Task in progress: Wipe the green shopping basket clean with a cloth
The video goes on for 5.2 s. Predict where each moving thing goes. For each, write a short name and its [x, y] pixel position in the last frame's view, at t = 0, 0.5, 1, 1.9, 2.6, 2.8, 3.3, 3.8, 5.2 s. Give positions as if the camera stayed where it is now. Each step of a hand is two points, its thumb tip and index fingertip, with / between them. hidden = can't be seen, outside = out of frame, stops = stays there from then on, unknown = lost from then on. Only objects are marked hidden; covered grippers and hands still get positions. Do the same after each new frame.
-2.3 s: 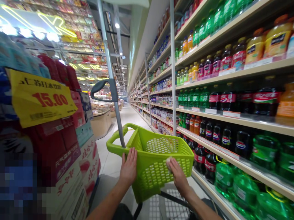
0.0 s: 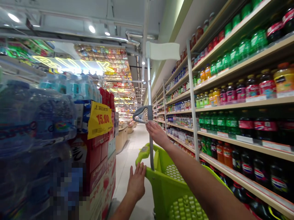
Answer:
green shopping basket cart: [180, 186] [183, 191] [184, 190] [183, 189] [187, 191] [185, 189] [185, 182] [174, 174] [175, 185]
small white cloth: [148, 123] [157, 151] [180, 175] [222, 188] [181, 181] [182, 180] [171, 171] [188, 170] [195, 165]
left hand: [140, 185]/[145, 165] [141, 184]/[145, 165] [159, 183]/[164, 169] [159, 190]/[162, 171] [152, 180]/[156, 168] [142, 171]/[145, 164] [165, 178]/[165, 171] [173, 179]/[175, 165] [167, 185]/[171, 165]
right hand: [150, 135]/[145, 131] [159, 161]/[151, 154] [186, 188]/[177, 175] [226, 196]/[215, 184] [187, 195]/[176, 179] [191, 194]/[180, 179] [173, 184]/[168, 171] [193, 171]/[183, 164] [196, 170]/[188, 159]

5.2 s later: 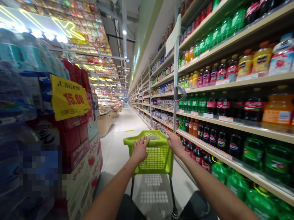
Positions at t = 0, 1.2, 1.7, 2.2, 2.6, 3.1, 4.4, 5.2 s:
small white cloth: [168, 137] [142, 138] [136, 138] [136, 137] [153, 139] [153, 136] [154, 136] [134, 138]
left hand: [145, 154]/[149, 139] [142, 142]/[144, 138] [139, 141]/[142, 136] [138, 142]/[141, 135] [151, 147]/[155, 142] [149, 143]/[153, 137] [154, 141]/[156, 136] [132, 144]/[136, 137]
right hand: [168, 141]/[164, 133] [165, 143]/[161, 140] [170, 142]/[166, 139] [169, 143]/[165, 140] [170, 143]/[166, 139] [171, 144]/[167, 139] [172, 140]/[171, 132] [168, 144]/[166, 136]

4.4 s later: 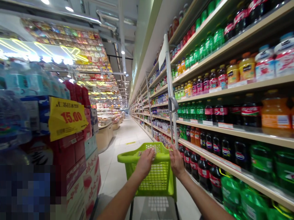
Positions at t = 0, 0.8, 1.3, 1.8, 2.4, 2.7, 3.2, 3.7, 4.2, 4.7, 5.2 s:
small white cloth: [153, 151] [132, 154] [128, 152] [128, 153] [153, 151] [144, 152] [149, 155] [172, 151] [174, 148] [177, 148] [173, 149]
left hand: [152, 156]/[155, 150] [130, 161]/[134, 152] [129, 158]/[133, 151] [129, 156]/[131, 150] [150, 156]/[153, 149] [142, 159]/[145, 150] [147, 167]/[144, 151] [143, 161]/[142, 153] [143, 161]/[142, 153] [145, 160]/[144, 152] [150, 160]/[149, 152]
right hand: [171, 154]/[170, 145] [168, 158]/[165, 149] [168, 159]/[165, 151] [169, 159]/[166, 150] [171, 158]/[168, 148] [173, 158]/[171, 148] [147, 157]/[146, 150] [173, 153]/[169, 151] [178, 147]/[174, 148] [180, 157]/[174, 149] [178, 159]/[172, 150]

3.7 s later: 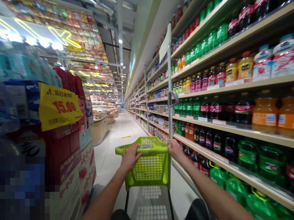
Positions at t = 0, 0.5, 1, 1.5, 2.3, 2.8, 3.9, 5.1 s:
small white cloth: [169, 144] [170, 141] [174, 141] [170, 142] [153, 145] [151, 145] [160, 150] [172, 139]
left hand: [140, 152]/[139, 145] [140, 153]/[139, 145] [142, 152]/[141, 145] [147, 152]/[146, 145] [136, 152]/[137, 147] [142, 152]/[140, 151] [142, 154]/[142, 148] [139, 152]/[140, 149]
right hand: [169, 146]/[166, 144] [174, 140]/[171, 141] [176, 150]/[170, 142] [174, 151]/[169, 143] [161, 155]/[153, 149] [158, 153]/[150, 147] [167, 150]/[161, 143] [169, 145]/[164, 140]

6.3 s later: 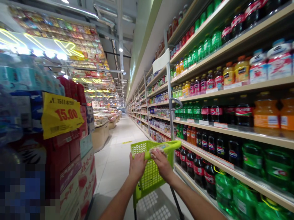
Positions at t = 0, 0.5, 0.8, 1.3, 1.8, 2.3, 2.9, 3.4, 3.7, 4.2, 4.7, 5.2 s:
green shopping basket cart: [153, 166] [151, 167] [151, 168] [150, 168] [146, 169] [147, 171] [152, 168] [153, 169] [151, 170] [152, 170] [153, 171] [155, 171]
small white cloth: [155, 152] [159, 147] [157, 153] [165, 146] [166, 152] [173, 151] [194, 150] [177, 158] [176, 176] [178, 159] [172, 152] [164, 157]
left hand: [146, 159]/[145, 154] [151, 163]/[152, 155] [145, 163]/[144, 155] [154, 162]/[153, 156] [157, 175]/[155, 157] [154, 176]/[152, 160] [153, 176]/[153, 161] [153, 178]/[153, 162] [147, 179]/[148, 164] [144, 181]/[146, 166] [136, 185]/[139, 170] [126, 189]/[130, 174]
right hand: [159, 159]/[151, 153] [163, 154]/[156, 147] [158, 159]/[150, 152] [170, 152]/[164, 146] [170, 158]/[163, 152] [175, 158]/[169, 154] [192, 156]/[188, 149] [182, 166]/[176, 161] [180, 178]/[175, 174] [184, 167]/[179, 161] [174, 157]/[170, 155] [164, 161]/[161, 159]

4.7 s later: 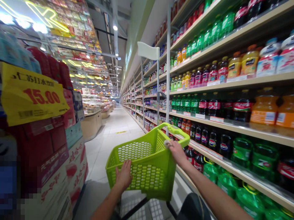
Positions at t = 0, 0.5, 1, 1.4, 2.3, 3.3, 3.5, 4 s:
green shopping basket cart: [147, 162] [149, 162] [150, 161] [150, 161] [148, 156] [147, 156] stops
small white cloth: [167, 144] [159, 149] [114, 167] [122, 178] [150, 154] [168, 157] [171, 147] [173, 163]
left hand: [128, 176]/[132, 161] [118, 181]/[123, 165] [97, 195]/[99, 177] [103, 189]/[106, 173] [129, 173]/[134, 158] [145, 170]/[148, 156] stops
right hand: [169, 149]/[165, 147] [159, 153]/[155, 150] [113, 172]/[111, 168] [123, 181]/[121, 177] [152, 163]/[149, 159] [171, 160]/[166, 156] [175, 154]/[171, 148] [180, 164]/[172, 157]

